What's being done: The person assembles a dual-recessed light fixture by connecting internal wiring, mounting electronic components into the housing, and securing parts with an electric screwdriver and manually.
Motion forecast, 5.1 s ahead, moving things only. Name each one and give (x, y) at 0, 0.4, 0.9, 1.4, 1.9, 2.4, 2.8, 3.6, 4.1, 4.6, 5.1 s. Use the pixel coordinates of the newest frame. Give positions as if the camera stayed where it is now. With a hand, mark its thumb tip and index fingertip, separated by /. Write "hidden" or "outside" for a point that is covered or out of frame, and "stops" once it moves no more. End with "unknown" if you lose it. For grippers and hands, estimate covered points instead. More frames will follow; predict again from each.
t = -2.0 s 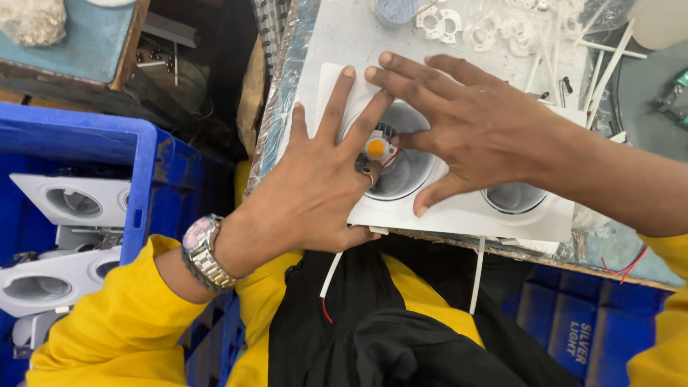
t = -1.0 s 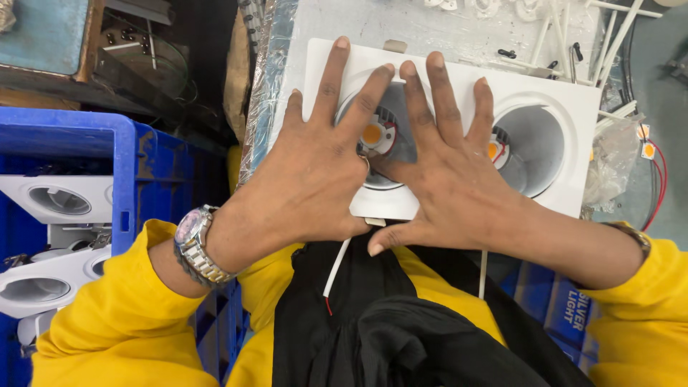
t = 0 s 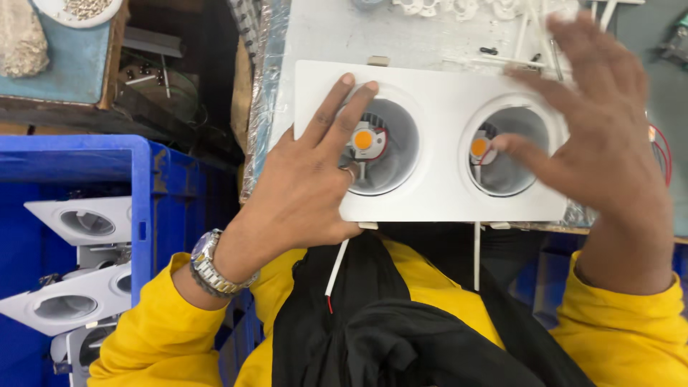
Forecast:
white dual-recessed light fixture: (432, 145) (396, 116) (398, 115) (385, 122) (388, 120) (389, 120) (393, 117) (385, 118) (376, 128) (366, 124) (406, 146)
left hand: (346, 215)/(335, 188) (290, 180)/(310, 126) (405, 228)/(410, 151) (408, 189)/(417, 180) (405, 201)/(415, 182) (408, 202)/(414, 184) (409, 202)/(414, 184) (420, 203)/(409, 185) (399, 205)/(412, 190) (408, 202)/(414, 179) (466, 213)/(478, 159)
right hand: (493, 149)/(503, 82) (489, 123)/(505, 83) (496, 130)/(506, 115) (469, 181)/(449, 165) (466, 189)/(454, 174) (474, 175)/(473, 150) (450, 226)/(461, 161) (435, 240)/(443, 177) (584, 167)/(601, 147) (545, 149)/(550, 139) (554, 149)/(558, 142)

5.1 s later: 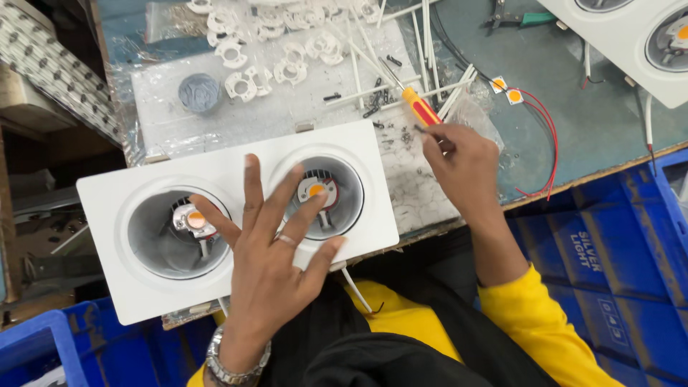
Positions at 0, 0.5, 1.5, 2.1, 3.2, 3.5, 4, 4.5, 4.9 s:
small black cable clamp: (423, 130) (334, 236) hidden (324, 230) (324, 203) (322, 189) (321, 193) (320, 191) hidden
left hand: (343, 246)/(327, 199) (330, 248)/(327, 232) (330, 243)/(326, 226) (318, 238)/(316, 224) (316, 215)/(313, 201) (312, 204)/(312, 190) (312, 208)/(312, 193) (307, 207)/(302, 192) (304, 211)/(294, 214)
right hand: (421, 142)/(423, 134) (343, 242)/(338, 232) (347, 236)/(340, 227) (447, 86)/(450, 74) (399, 139)/(395, 135) (395, 154)/(394, 148) (332, 194)/(333, 187) (335, 191)/(334, 163) (342, 168)/(358, 149)

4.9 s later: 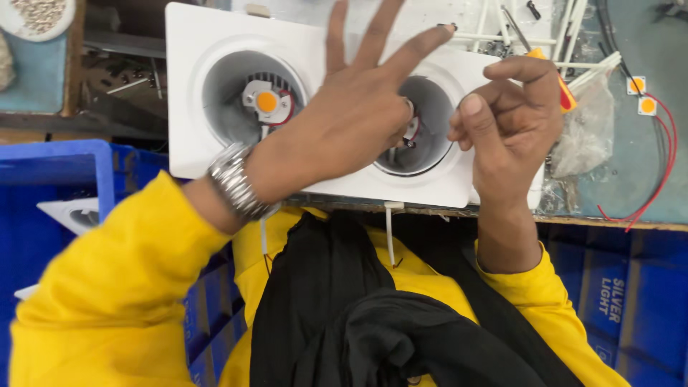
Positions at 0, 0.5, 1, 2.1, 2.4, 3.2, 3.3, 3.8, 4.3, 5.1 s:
white dual-recessed light fixture: (331, 110) (343, 105) (345, 114) (339, 110) (336, 111) (335, 110) (335, 110) (334, 109) (338, 109) (339, 118)
green electric screwdriver: hidden hidden hidden (596, 88) (590, 85) (583, 87) (582, 87) (575, 111) (577, 125) (591, 98)
left hand: (397, 132)/(386, 131) (404, 124)/(391, 129) (407, 122)/(394, 123) (396, 117)/(393, 122) (399, 120)/(394, 122) (403, 125)/(394, 122) (405, 127)/(395, 122) (401, 120)/(396, 123) (402, 117)/(396, 120) (372, 176)/(375, 178)
right hand: (470, 96)/(494, 83) outside outside outside/(581, 78) outside/(564, 87) outside/(597, 51) outside/(603, 44) outside/(570, 47) (681, 215)/(555, 71) outside/(587, 81)

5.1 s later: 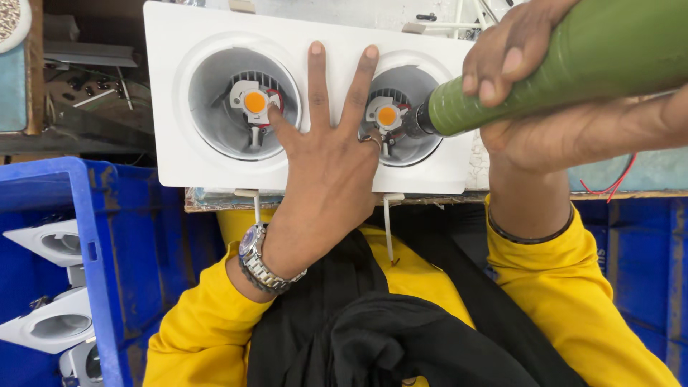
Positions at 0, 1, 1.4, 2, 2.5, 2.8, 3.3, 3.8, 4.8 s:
green electric screwdriver: (559, 62) (558, 70) (572, 69) (574, 72) (569, 71) (567, 70) (586, 93) (597, 88) (594, 47)
left hand: (357, 163)/(359, 165) (370, 162)/(371, 150) (368, 171)/(376, 151) (369, 167)/(372, 155) (369, 170)/(371, 156) (376, 172)/(378, 158) (394, 185)/(389, 134) (383, 183)/(377, 156) (428, 217)/(382, 170)
right hand: outside/(555, 45) outside/(529, 59) outside/(534, 53) outside/(533, 66) outside/(519, 48) (631, 131)/(489, 50) (547, 191)/(453, 45) (592, 156)/(484, 42) outside/(575, 30)

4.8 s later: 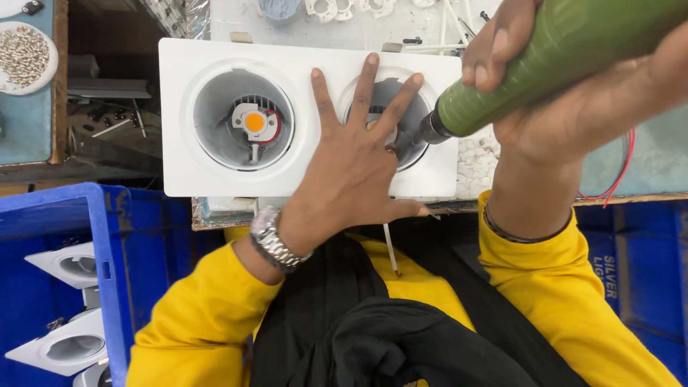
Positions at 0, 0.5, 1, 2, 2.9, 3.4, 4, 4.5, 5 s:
white dual-recessed light fixture: (314, 121) (316, 124) (316, 119) (330, 125) (351, 154) (433, 156) (364, 152) (327, 168) (328, 210)
green electric screwdriver: (554, 56) (543, 90) (540, 105) outside hidden hidden outside stops
left hand: (416, 221)/(371, 177) (366, 183)/(356, 185) (367, 188)/(356, 183) (374, 184)/(367, 186) (313, 191)/(308, 151) unknown
right hand: outside/(536, 41) (684, 148)/(553, 27) (662, 173)/(520, 65) (596, 16)/outside (463, 137)/(518, 63) (487, 147)/(533, 59) (488, 147)/(544, 58) (564, 132)/(565, 127) (528, 125)/(528, 120)

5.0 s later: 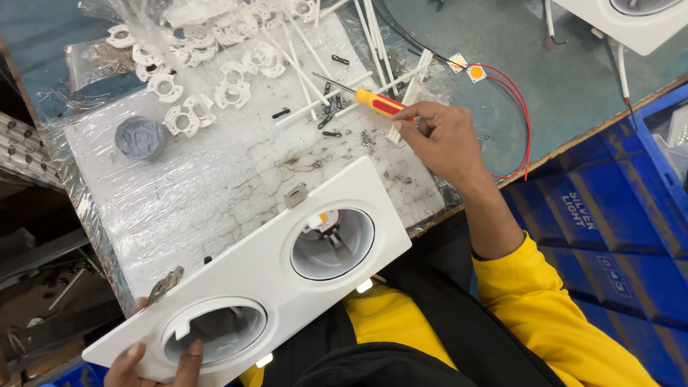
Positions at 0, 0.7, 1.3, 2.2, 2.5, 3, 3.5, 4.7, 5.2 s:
white dual-recessed light fixture: (269, 285) (290, 293) (286, 298) (188, 347) (188, 347) (188, 347) (217, 305) (194, 287) (222, 284)
small black cable clamp: (332, 134) (332, 134) (328, 135) (275, 226) (249, 271) (253, 278) (265, 294) (253, 296) (274, 306)
left hand: (191, 341)/(147, 335) (199, 357)/(176, 331) (215, 353)/(176, 361) (214, 307)/(161, 265) (243, 311)/(227, 295) (231, 308)/(229, 306) (244, 312)/(240, 317) (229, 299)/(219, 309) (251, 315)/(239, 314)
right hand: (402, 125)/(401, 119) (358, 113)/(357, 106) (324, 143)/(322, 134) (304, 210)/(299, 199) (246, 285)/(231, 274) (254, 299)/(242, 290) (326, 207)/(322, 192) (383, 135)/(375, 125) (400, 105)/(405, 101)

